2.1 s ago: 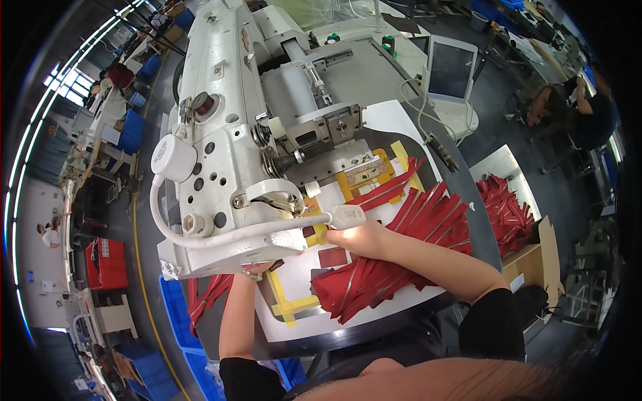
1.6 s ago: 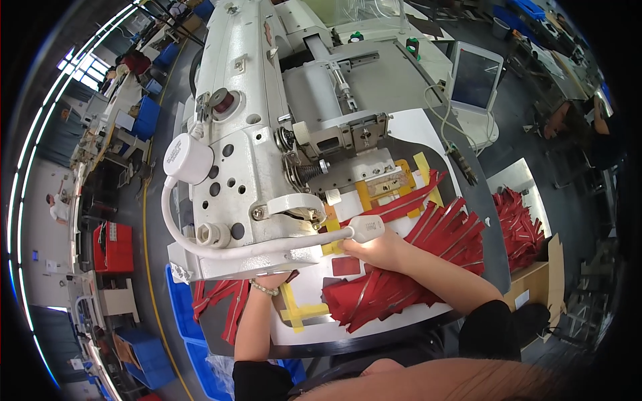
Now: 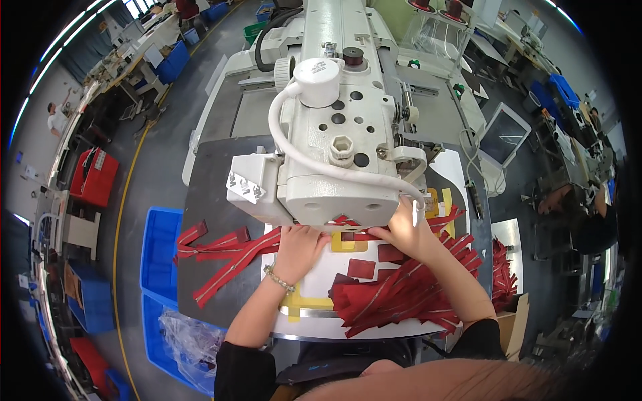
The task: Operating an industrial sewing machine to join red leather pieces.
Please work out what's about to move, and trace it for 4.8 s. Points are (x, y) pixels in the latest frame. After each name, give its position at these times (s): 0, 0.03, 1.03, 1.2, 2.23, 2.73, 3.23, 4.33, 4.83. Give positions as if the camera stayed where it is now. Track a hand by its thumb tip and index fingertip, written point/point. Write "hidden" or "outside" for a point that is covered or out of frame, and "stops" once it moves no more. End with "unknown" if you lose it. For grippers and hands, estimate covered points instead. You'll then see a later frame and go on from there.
red zipper with leather end tab: (433, 223) (433, 222) (387, 236) (392, 250) (389, 270) (368, 270) (373, 269) (302, 295) (257, 298)
red zipper with leather end tab: (235, 266) (235, 267) (235, 267) (235, 266) (245, 264) (243, 266) (243, 266) (243, 266) (191, 270)
left hand: (332, 243)/(321, 235) (330, 241)/(322, 237) (334, 238)/(334, 234) (334, 237)/(333, 234) (341, 247)/(335, 246) (347, 250)/(343, 259) (347, 253)/(338, 261) (314, 237)/(302, 240) (245, 256)/(224, 220)
right hand: (370, 230)/(377, 209) (370, 235)/(377, 216) (369, 237)/(374, 235) (361, 237)/(362, 230) (396, 275)/(406, 272) (362, 254)/(356, 262) (371, 279)/(377, 270) (324, 367)/(301, 352) (442, 384)/(438, 390)

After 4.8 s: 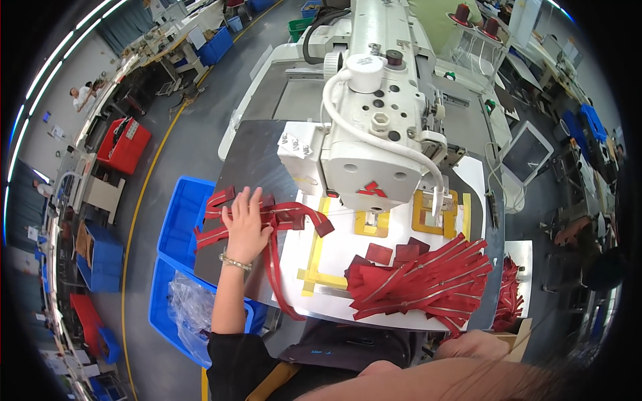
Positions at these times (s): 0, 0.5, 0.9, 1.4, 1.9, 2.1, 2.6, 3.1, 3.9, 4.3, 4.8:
red zipper with leather end tab: (273, 273) (232, 218) (245, 220) stops
red zipper with leather end tab: (216, 234) (229, 209) (246, 209) stops
small red leather piece: (378, 254) (378, 254) (378, 254) (382, 253) (379, 253) (376, 239) (398, 256) (386, 256) (382, 250) stops
left hand: (270, 230)/(256, 191) (289, 228)/(282, 196) (338, 254)/(346, 236) (377, 257)/(383, 241) (377, 257)/(378, 244) (374, 242)/(377, 230) (375, 268)/(400, 255) (381, 271)/(388, 261) (376, 254)/(372, 254) stops
right hand: (442, 369)/(438, 372) (455, 400)/outside outside outside outside outside (409, 265)/(410, 252) (392, 257)/(393, 255) (385, 260)/(386, 250) stops

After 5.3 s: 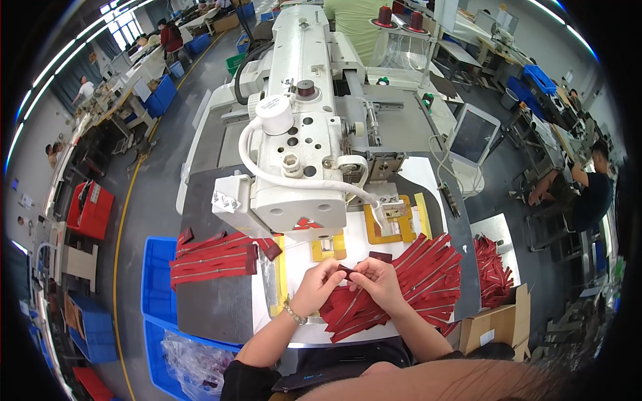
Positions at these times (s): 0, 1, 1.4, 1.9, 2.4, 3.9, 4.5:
small red leather piece: (345, 271) (345, 270) (344, 274) (335, 265) (332, 268) (329, 245) (326, 246)
left hand: (343, 273)/(338, 278) (345, 274)/(340, 278) (343, 278)/(331, 282) (337, 276)/(333, 279) (330, 267)/(329, 272) (324, 264)/(325, 246) (321, 266)/(320, 255)
right hand: (352, 276)/(351, 274) (353, 274)/(353, 273) (352, 274)/(353, 274) (340, 270)/(344, 273) (337, 273)/(341, 276) (344, 246)/(339, 240) (350, 256)/(333, 250)

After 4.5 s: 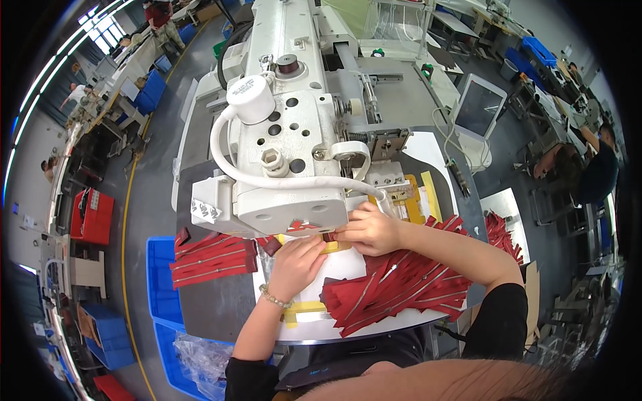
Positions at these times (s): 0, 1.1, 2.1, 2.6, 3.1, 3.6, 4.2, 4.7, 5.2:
red zipper: hidden (402, 248) (379, 234) (380, 231) (373, 225) (357, 229) hidden hidden hidden
left hand: (325, 257)/(323, 246) (340, 274)/(346, 263) (369, 277)/(362, 245) (375, 279)/(365, 242) (373, 275)/(360, 237) (365, 285)/(368, 261) (356, 286)/(355, 263) stops
right hand: (355, 245)/(337, 240) (394, 250)/(393, 249) (408, 218)/(414, 219) (417, 218)/(422, 222) (406, 209)/(414, 207) (356, 203)/(351, 190) (377, 242)/(361, 235) stops

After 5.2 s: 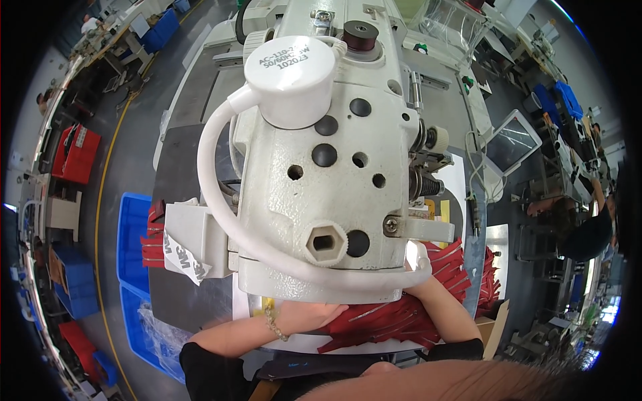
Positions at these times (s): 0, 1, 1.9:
left hand: (343, 305)/(348, 284) (310, 286)/(334, 276) (345, 310)/(345, 296)

